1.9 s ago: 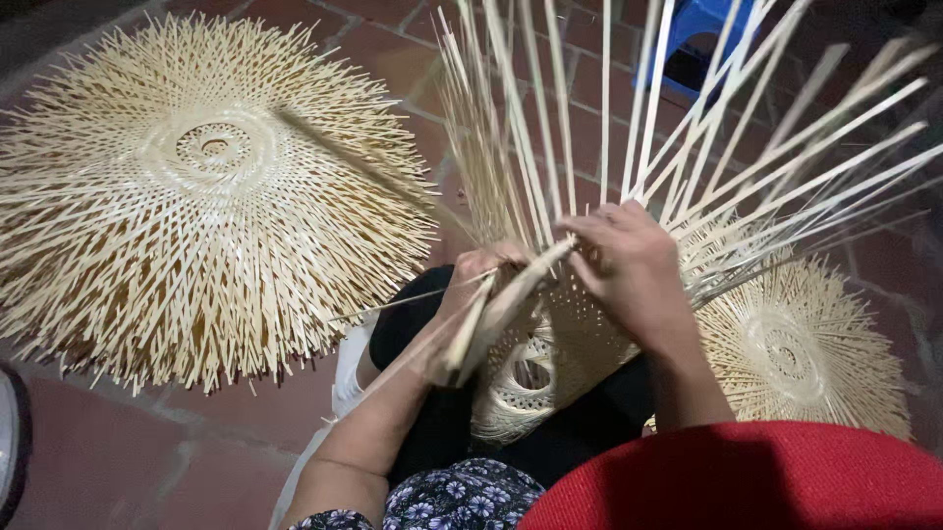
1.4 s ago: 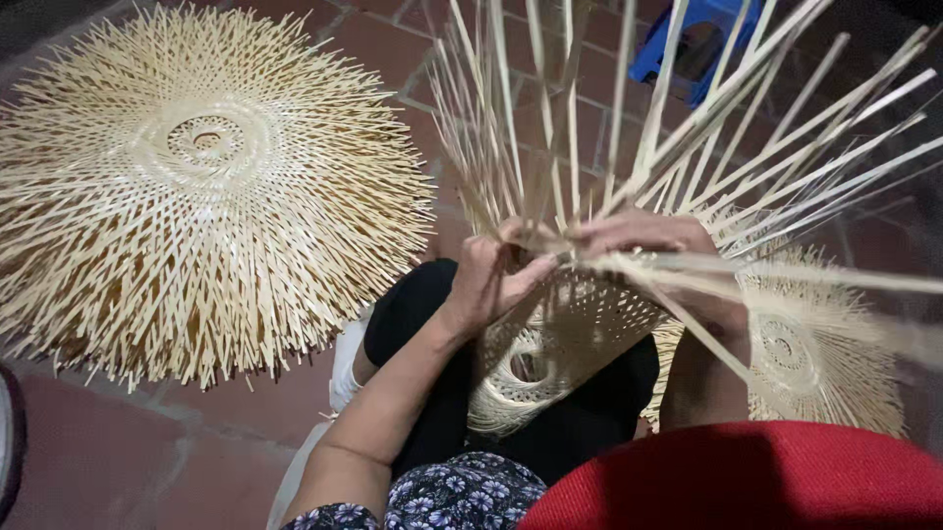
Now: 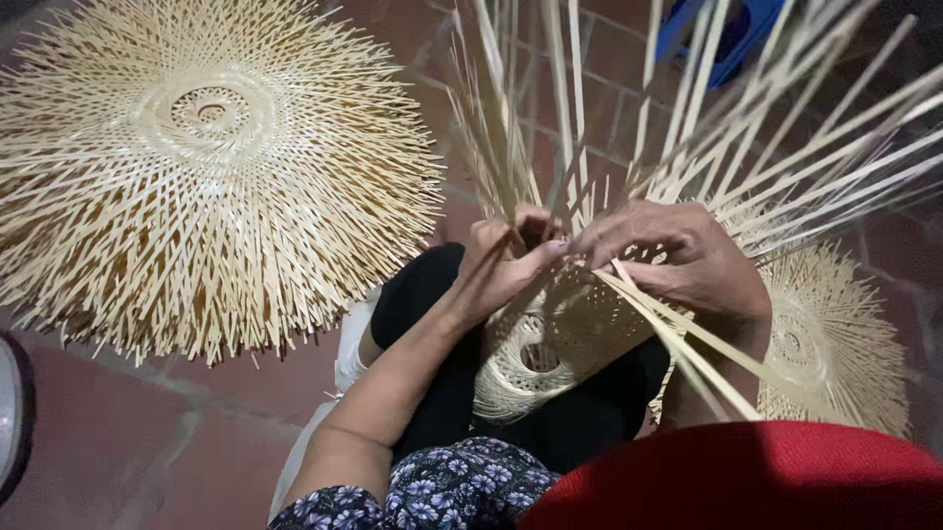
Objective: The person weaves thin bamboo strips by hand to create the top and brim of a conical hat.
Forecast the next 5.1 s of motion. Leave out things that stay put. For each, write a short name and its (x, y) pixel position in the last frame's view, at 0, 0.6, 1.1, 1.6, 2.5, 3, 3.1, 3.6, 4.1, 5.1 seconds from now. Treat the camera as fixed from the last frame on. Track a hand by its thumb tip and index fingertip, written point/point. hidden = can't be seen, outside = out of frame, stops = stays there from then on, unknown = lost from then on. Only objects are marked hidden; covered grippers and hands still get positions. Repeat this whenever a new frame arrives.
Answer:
partly woven bamboo hat with long loose strips: (578, 302) (571, 284) (712, 268) (606, 332) (609, 324) (637, 308) (637, 299) (628, 298) stops
left hand: (552, 245)/(547, 236) (524, 226)/(521, 222) (681, 168)/(693, 169) (625, 327)/(621, 322) (609, 290)/(604, 290) (611, 264)/(622, 235) (601, 267)/(613, 222) (617, 298)/(618, 248) (608, 291)/(612, 258) (591, 276)/(607, 242)
right hand: (607, 270)/(595, 263) (596, 215)/(612, 208) (840, 233)/(846, 241) (670, 305)/(667, 303) (690, 278)/(682, 280) (717, 251)/(710, 249) (716, 250)/(740, 229) (683, 235)/(700, 230) (682, 241)/(684, 234) (684, 218)/(732, 192)

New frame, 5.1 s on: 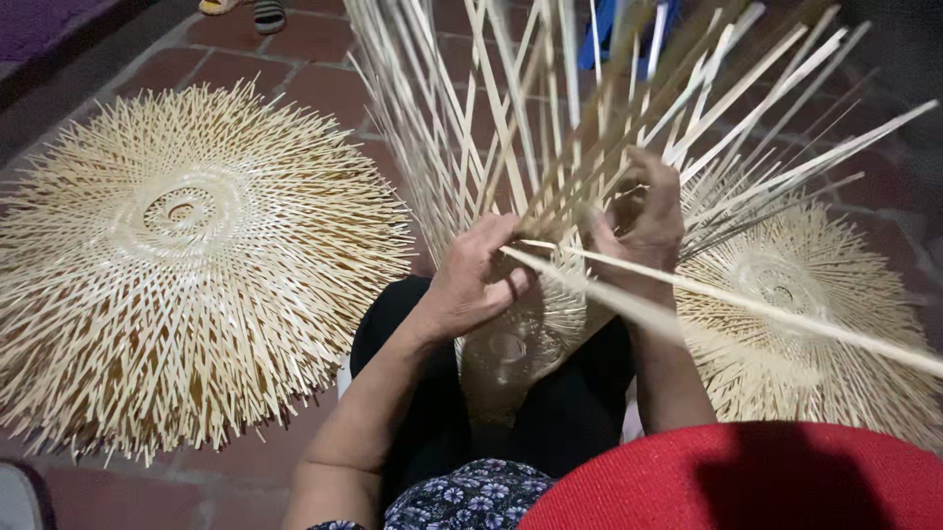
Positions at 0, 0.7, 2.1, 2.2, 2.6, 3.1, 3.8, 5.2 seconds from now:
partly woven bamboo hat with long loose strips: (557, 287) (546, 289) (527, 276) (530, 278) (534, 282) (532, 286) (534, 280) (520, 272)
left hand: (525, 272)/(531, 237) (523, 269)/(518, 262) (477, 219)/(462, 219) (509, 245)/(484, 221) (518, 254)/(507, 236) (533, 237)/(522, 221) (499, 253)/(494, 236) (492, 218)/(456, 167)
right hand: (593, 199)/(630, 165) (552, 234)/(559, 229) (574, 191)/(582, 181) (572, 187)/(565, 159) (549, 228)/(541, 212) (603, 265)/(580, 250) (538, 214)/(533, 204) (551, 184)/(552, 154)

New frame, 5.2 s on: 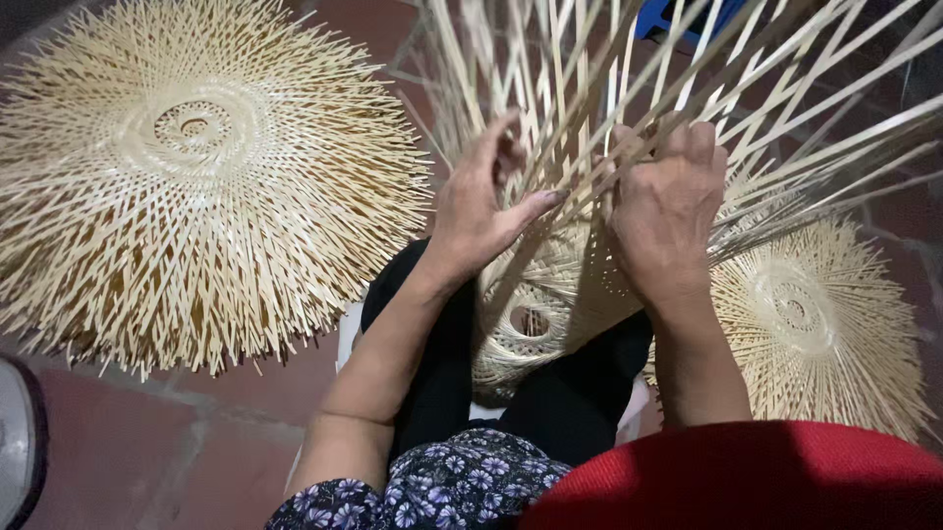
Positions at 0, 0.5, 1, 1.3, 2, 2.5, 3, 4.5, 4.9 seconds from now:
left hand: (552, 202)/(524, 142) (561, 234)/(549, 204) (552, 245)/(558, 232) (564, 229)/(561, 218) (537, 199)/(519, 178) (567, 221)/(544, 186) (547, 237)/(538, 236) (527, 220)/(521, 207) (523, 222)/(525, 206)
right hand: (616, 176)/(625, 145) (596, 202)/(587, 180) (560, 203)/(583, 163) (649, 255)/(620, 233) (624, 162)/(619, 158) (621, 139)/(616, 121) (579, 169)/(581, 184) (569, 162)/(583, 158) (548, 187)/(538, 167)

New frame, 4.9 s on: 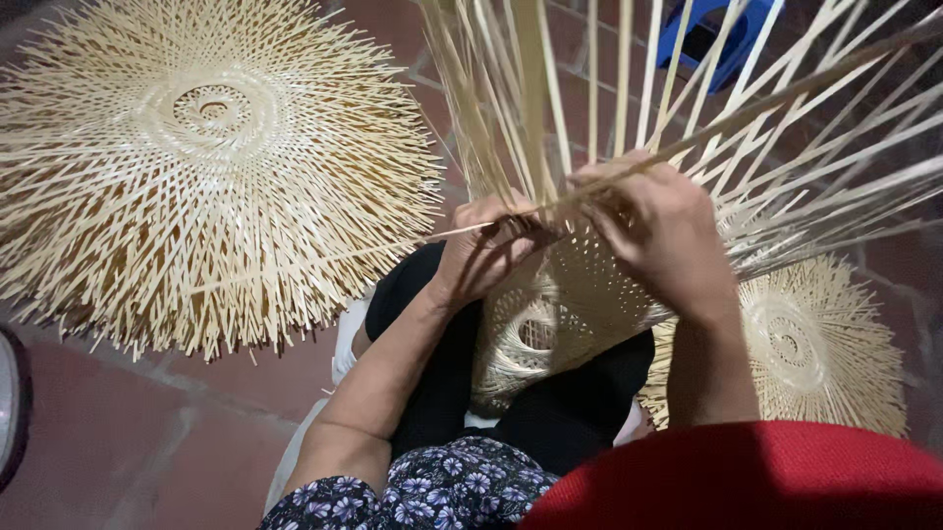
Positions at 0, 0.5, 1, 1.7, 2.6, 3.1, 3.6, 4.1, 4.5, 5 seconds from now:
partly woven bamboo hat with long loose strips: (578, 272) (583, 278) (577, 281) (621, 291) (578, 303) (574, 303) (568, 300) (604, 303) (571, 345) (622, 337)
left hand: (547, 233)/(550, 218) (562, 223)/(561, 208) (560, 248)/(557, 230) (547, 249)/(548, 239) (500, 237)/(498, 224) (475, 199)/(477, 206) (491, 210)/(491, 200) (578, 258)/(577, 249) (592, 322)/(588, 321) (621, 308)/(616, 299)
right hand: (576, 201)/(568, 181) (633, 251)/(622, 235) (580, 170)/(614, 162) (602, 188)/(604, 193) (542, 243)/(556, 238) (543, 250)/(540, 224) (548, 214)/(553, 189) (680, 255)/(671, 236) (621, 303)/(613, 295) (703, 311)/(691, 298)

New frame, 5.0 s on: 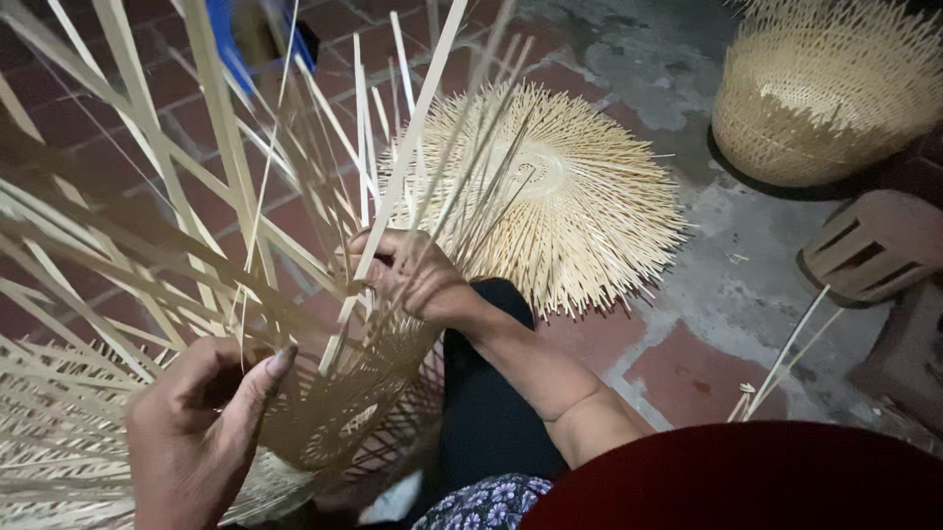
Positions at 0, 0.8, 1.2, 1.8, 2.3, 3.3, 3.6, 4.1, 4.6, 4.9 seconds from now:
partly woven bamboo hat with long loose strips: (324, 368) (335, 309) (298, 277) (359, 360) (367, 371) (389, 373) (390, 370) (377, 370) (374, 372) (365, 377)
left hand: (278, 367)/(268, 363) (265, 284)/(269, 281) (212, 267)/(187, 295) (342, 346)/(319, 328) (347, 348)/(336, 341) (403, 353)/(377, 332) (393, 346)/(378, 330) (383, 330)/(376, 318) (383, 345)/(379, 333) (375, 332)/(376, 330)
right hand: (361, 270)/(353, 265) (372, 213)/(361, 213) (380, 194)/(348, 135) (398, 276)/(387, 261) (382, 268)/(378, 266) (430, 279)/(407, 265) (410, 297)/(400, 277) (431, 320)/(423, 312) (388, 271)/(381, 261) (379, 320)/(374, 304)

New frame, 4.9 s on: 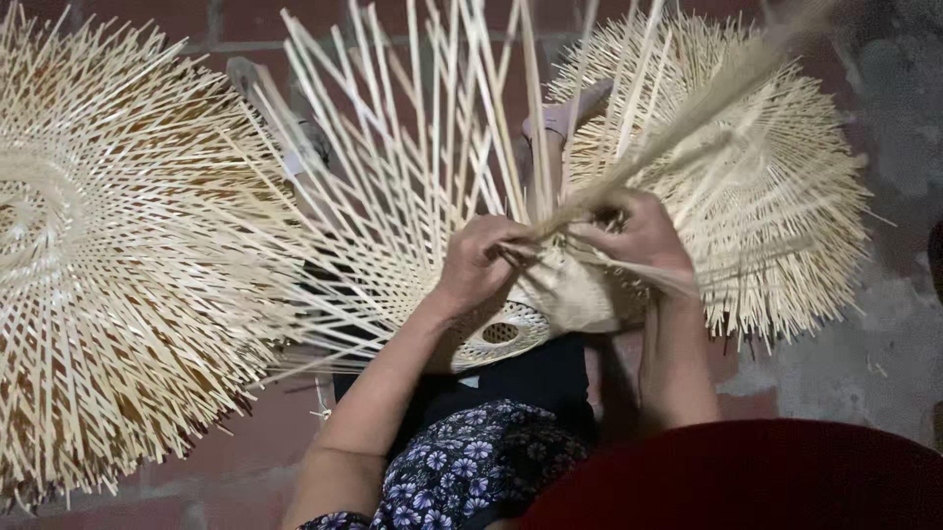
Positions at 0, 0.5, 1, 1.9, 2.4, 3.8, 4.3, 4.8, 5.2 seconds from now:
left hand: (538, 243)/(540, 241) (553, 257)/(548, 253) (534, 254)/(537, 224) (541, 243)/(542, 238) (540, 250)/(529, 217) (531, 255)/(499, 207) (534, 257)/(536, 237) stops
right hand: (565, 233)/(566, 217) (542, 232)/(543, 225) (586, 198)/(589, 168) (556, 207)/(558, 194) (615, 249)/(582, 234) (571, 193)/(565, 187) (572, 198)/(575, 197) (560, 231)/(562, 225) (575, 197)/(570, 188)

